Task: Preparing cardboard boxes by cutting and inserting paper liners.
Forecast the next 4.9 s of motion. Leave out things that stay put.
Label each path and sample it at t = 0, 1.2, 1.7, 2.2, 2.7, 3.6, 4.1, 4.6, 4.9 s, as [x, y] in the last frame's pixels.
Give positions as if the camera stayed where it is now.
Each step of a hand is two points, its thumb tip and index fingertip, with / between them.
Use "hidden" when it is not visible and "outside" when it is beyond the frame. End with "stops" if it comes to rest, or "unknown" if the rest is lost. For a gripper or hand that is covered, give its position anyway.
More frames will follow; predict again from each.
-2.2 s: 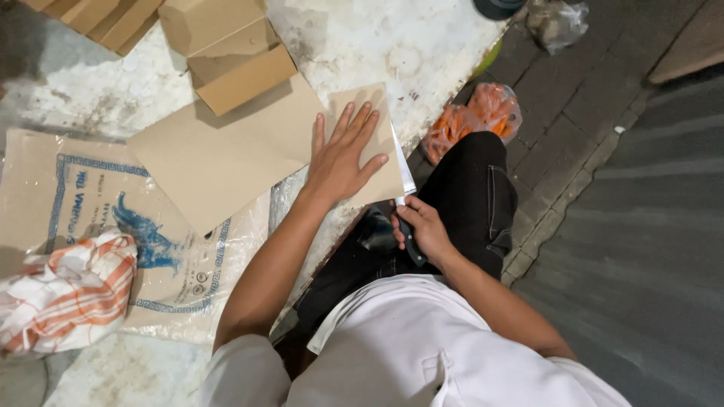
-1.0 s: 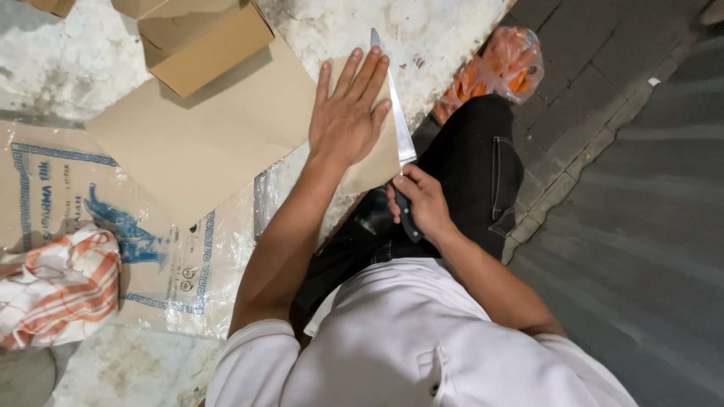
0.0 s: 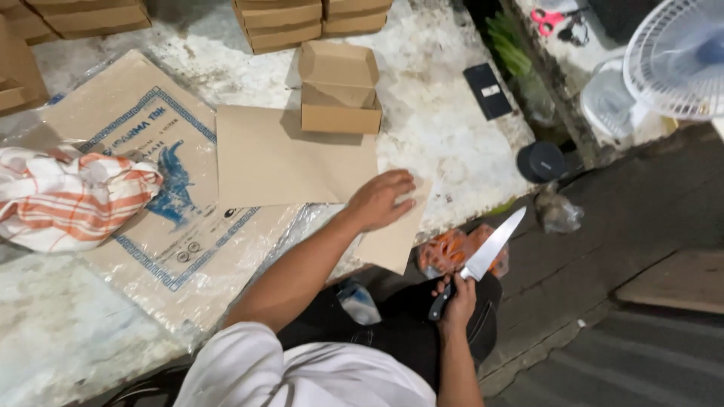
black-handled kitchen knife: [480, 262] [465, 260] [465, 261] [463, 261] [489, 266] [454, 179] [457, 160] [463, 175] [463, 175]
brown cardboard box with lid: [339, 93] [339, 93] [339, 93] [339, 93] [339, 93] [339, 93] [339, 93] [339, 112] [348, 143]
small cut paper liner: [395, 230] [392, 235] [392, 235] [396, 232] [393, 226] [269, 97] [185, 139] [210, 131] [333, 174]
left hand: [411, 204]/[415, 190] [417, 211]/[418, 202] [415, 210]/[421, 192] [412, 204]/[413, 174] [401, 188]/[416, 170] [246, 121]/[229, 107] [185, 164]/[179, 164] [215, 174]/[209, 172] [313, 206]/[330, 205]
right hand: [457, 272]/[456, 280] [446, 264]/[448, 268] [446, 264]/[447, 266] [446, 263]/[446, 268] [462, 265]/[464, 272] [454, 214]/[469, 201] [463, 188]/[474, 173] [371, 168]/[368, 163] [388, 208]/[388, 205]

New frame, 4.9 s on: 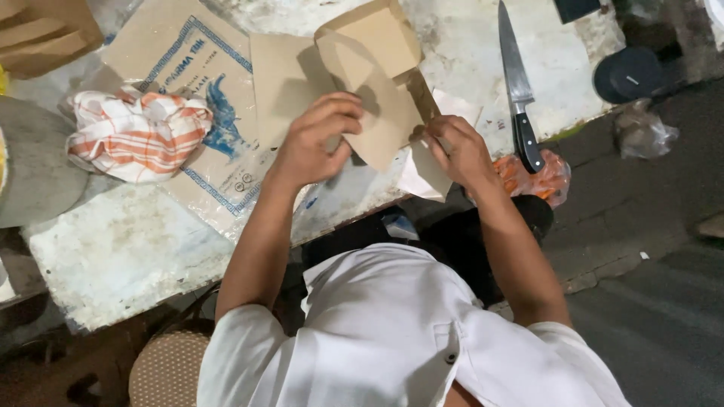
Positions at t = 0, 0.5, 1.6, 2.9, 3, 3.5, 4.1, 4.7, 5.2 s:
brown cardboard box with lid: [385, 62] [388, 95] [384, 93] [390, 95] [393, 93] [411, 107] [393, 106] [421, 138] [421, 139]
small cut paper liner: [368, 99] [407, 123] [396, 134] [418, 131] [423, 128] [479, 154] [479, 154] [479, 154] hidden
left hand: [347, 135]/[363, 134] [364, 138]/[368, 141] [381, 177]/[369, 166] [436, 180]/[425, 132] [437, 180]/[427, 133] [383, 97]/[376, 101] [341, 91]/[317, 51] [371, 152]/[391, 132] [399, 184]/[408, 152]
right hand: [427, 134]/[427, 131] [445, 151]/[450, 135] [451, 221]/[450, 211] [455, 200]/[455, 196] stops

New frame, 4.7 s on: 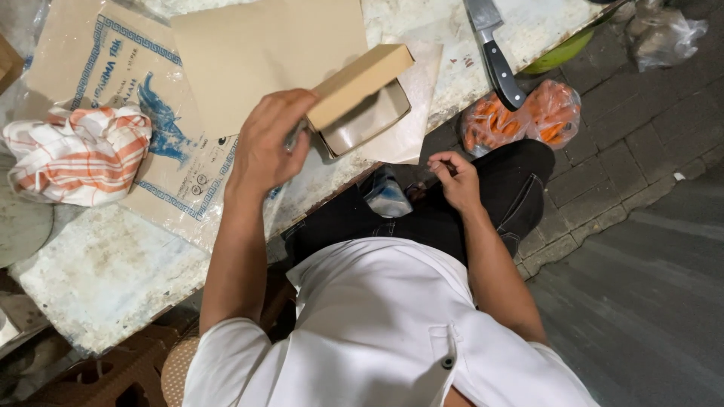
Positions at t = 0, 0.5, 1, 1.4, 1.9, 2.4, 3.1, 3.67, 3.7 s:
brown cardboard box with lid: [360, 99] [363, 101] [359, 108] [356, 107] [356, 103] [354, 104] [354, 112] [404, 142] [410, 147]
left hand: [309, 128]/[320, 100] [351, 157]/[349, 119] [334, 158]/[347, 134] [336, 156]/[346, 136] [364, 144]/[356, 93] [357, 144]/[356, 114] [354, 148]/[355, 127] [391, 168]/[411, 162] [395, 171]/[417, 166]
right hand: [434, 161]/[432, 158] [434, 162]/[433, 157] [435, 162]/[433, 158] [435, 161]/[433, 157] [436, 160]/[434, 155] [430, 158]/[428, 153] [433, 161]/[430, 157] [449, 179]/[444, 139] [444, 182]/[445, 139]

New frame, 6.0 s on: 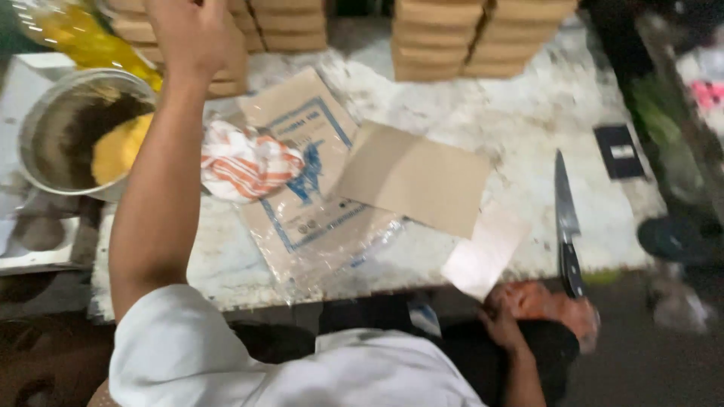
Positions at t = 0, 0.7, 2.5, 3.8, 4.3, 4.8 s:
brown cardboard box with lid: hidden hidden hidden [473, 249] [461, 226] [429, 200]
small cut paper liner: [485, 254] [485, 254] [485, 254] [485, 254] [485, 254] [515, 244]
large brown paper sheet: [414, 177] [420, 173] [426, 162] stops
right hand: [477, 309]/[488, 303] [483, 320]/[486, 312] [481, 318]/[479, 313] [506, 301]/[513, 288] [501, 300]/[508, 282] [520, 293]/[517, 288]

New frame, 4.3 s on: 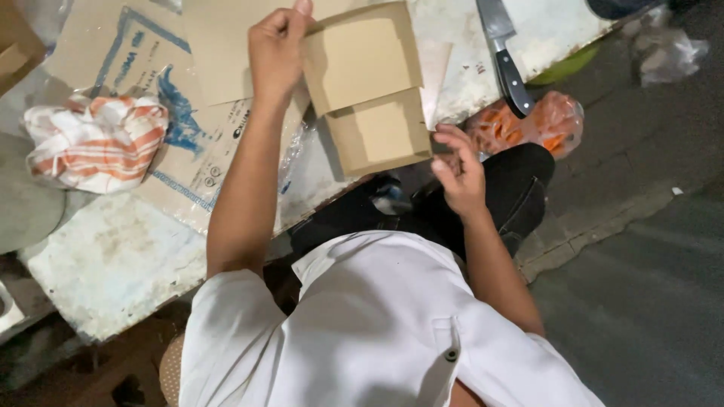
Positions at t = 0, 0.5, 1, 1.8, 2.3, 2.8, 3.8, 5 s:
brown cardboard box with lid: [369, 96] [317, 84] [387, 73] [381, 74] [381, 74] [382, 76] [379, 79] [399, 112]
small cut paper liner: [434, 79] [423, 93] [542, 182] [423, 97] [411, 103] [403, 109] [393, 119] hidden
left hand: [304, 5]/[310, 35] outside/[236, 35] [325, 2]/[302, 10] [426, 294]/[461, 286] [385, 179]/[385, 143] [384, 162]/[374, 151] [324, 64]/[295, 45] [388, 162]/[385, 144]
right hand: [433, 162]/[436, 138] [450, 145]/[446, 140] [548, 230]/[566, 239] [378, 144]/[375, 139] [457, 128]/[468, 112] [418, 137]/[440, 117] [437, 149]/[469, 106] [438, 147]/[458, 118]

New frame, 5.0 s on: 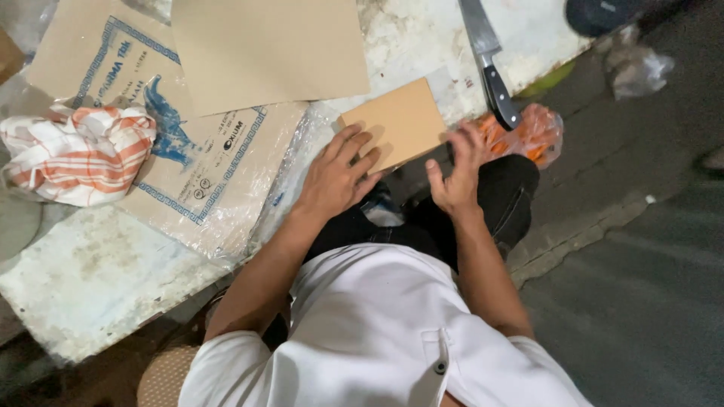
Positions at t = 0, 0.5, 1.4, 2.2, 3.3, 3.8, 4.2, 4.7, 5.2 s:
brown cardboard box with lid: [394, 123] [394, 137] [353, 174] [371, 179] outside outside outside stops
plastic pack of brown paper with blue print: [170, 124] [170, 124] [181, 131] [212, 189] [217, 177] stops
left hand: [382, 172]/[379, 154] [370, 174]/[374, 163] [50, 10]/[13, 13] [114, 82]/[94, 84] [201, 69]/[174, 44] [203, 77]/[174, 40] [201, 66]/[174, 38] [217, 69]/[182, 37] [216, 66]/[182, 34]
right hand: [430, 157]/[450, 129] [449, 143]/[454, 138] [400, 171]/[400, 145] [409, 164]/[402, 137] outside outside outside outside outside

